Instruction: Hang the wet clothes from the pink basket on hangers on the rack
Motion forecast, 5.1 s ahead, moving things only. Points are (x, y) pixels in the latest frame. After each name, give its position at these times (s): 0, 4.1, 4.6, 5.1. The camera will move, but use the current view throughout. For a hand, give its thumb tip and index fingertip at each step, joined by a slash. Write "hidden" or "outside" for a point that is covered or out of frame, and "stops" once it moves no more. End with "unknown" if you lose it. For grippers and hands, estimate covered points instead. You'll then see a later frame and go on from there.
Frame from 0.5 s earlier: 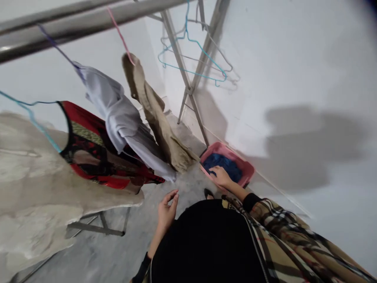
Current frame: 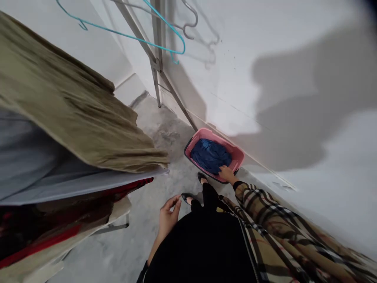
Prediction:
blue button shirt: hidden (150, 191) (131, 247) (157, 209)

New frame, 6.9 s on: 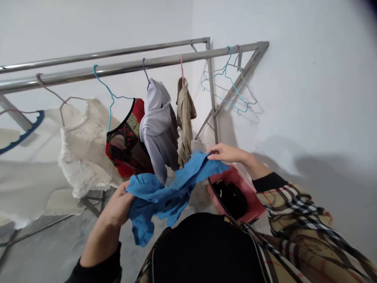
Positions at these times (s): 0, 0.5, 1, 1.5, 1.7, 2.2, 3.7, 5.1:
blue button shirt: (171, 193) (173, 206) (174, 204) (175, 187) (176, 187) (192, 186) (189, 188) (177, 192)
turquoise wire hanger: (224, 83) (221, 82) (228, 102) (234, 179) (227, 185) (222, 174) (195, 169) (219, 184)
left hand: (150, 191)/(148, 185) (178, 197)/(178, 194) (174, 187)/(176, 186) (173, 170)/(175, 173) (177, 171)/(176, 174) (186, 184)/(187, 183) (161, 192)/(158, 197) (166, 180)/(166, 181)
right hand: (208, 156)/(206, 156) (232, 103)/(231, 102) (237, 140)/(232, 140) (237, 183)/(230, 187) (231, 191)/(226, 197) (208, 178)/(207, 186) (223, 175)/(217, 173) (225, 186)/(217, 186)

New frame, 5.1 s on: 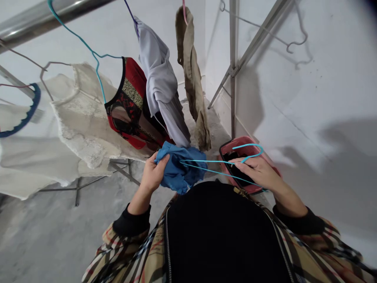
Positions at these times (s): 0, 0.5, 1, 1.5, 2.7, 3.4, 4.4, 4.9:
blue button shirt: (181, 167) (195, 164) (194, 169) (190, 167) (200, 162) (208, 162) (220, 165) (218, 156)
turquoise wire hanger: (227, 164) (218, 159) (210, 154) (212, 154) (198, 150) (213, 143) (233, 139) (217, 125)
left hand: (169, 155)/(170, 156) (189, 172)/(198, 170) (174, 165)/(182, 157) (175, 165)/(180, 157) (173, 164)/(172, 167) (160, 151)/(162, 145) (173, 143)/(167, 129) (164, 140)/(165, 138)
right hand: (235, 163)/(226, 162) (212, 161)/(219, 172) (235, 145)/(229, 142) (211, 156)/(212, 159) (237, 148)/(233, 137) (251, 148)/(243, 142) (273, 148)/(268, 140) (278, 150)/(277, 128)

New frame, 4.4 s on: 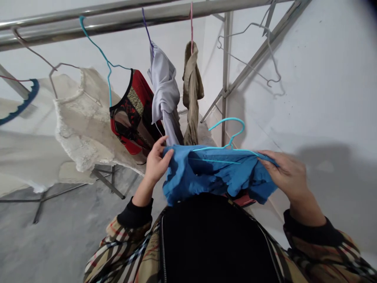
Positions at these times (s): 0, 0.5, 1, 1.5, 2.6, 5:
blue button shirt: (215, 173) (213, 164) (233, 171) (224, 143) (212, 104) (228, 101)
turquoise wire hanger: (227, 149) (214, 136) (241, 140) (229, 104) (213, 55) (213, 48)
cream lace top on grey hanger: (85, 124) (85, 124) (85, 124) (85, 124) (85, 124) (74, 144)
left hand: (172, 149)/(166, 136) (164, 146)/(164, 144) (177, 144)/(175, 139) (179, 169)/(177, 161) (103, 155)/(91, 146) (4, 136)/outside
right hand: (260, 159)/(256, 153) (264, 161)/(262, 143) (292, 165)/(288, 167) unknown

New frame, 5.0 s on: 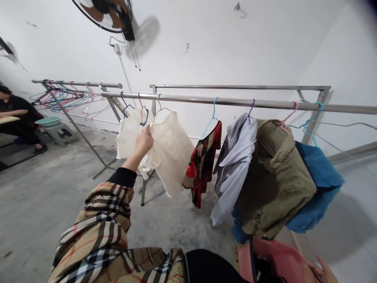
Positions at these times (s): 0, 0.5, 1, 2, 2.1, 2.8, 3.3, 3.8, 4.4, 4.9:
blue button shirt: (318, 185) (318, 185) (318, 185) (318, 185) (318, 185) (318, 185) (318, 185) (318, 185) (281, 173) (278, 167)
turquoise wire hanger: (307, 130) (307, 130) (307, 130) (307, 130) (307, 130) (307, 130) (307, 130) (307, 130) (291, 128) (279, 126)
khaki shirt on pink hanger: (277, 181) (277, 181) (277, 181) (277, 181) (277, 181) (277, 181) (287, 175) (254, 164) (249, 157) (249, 157)
lavender shirt on purple hanger: (234, 161) (234, 161) (234, 161) (239, 161) (238, 160) (206, 155) (233, 147) stops
red and black top on teal hanger: (203, 161) (203, 161) (202, 161) (193, 152) stops
cream lace top on grey hanger: (168, 149) (160, 145) (163, 141) stops
left hand: (150, 132)/(150, 125) (173, 136)/(165, 123) (188, 139)/(189, 130) (246, 145)/(242, 129) (240, 143)/(239, 130) (204, 137)/(196, 124) (250, 180)/(252, 167) (220, 217)/(221, 207) (220, 221)/(222, 213) (225, 220)/(225, 212)

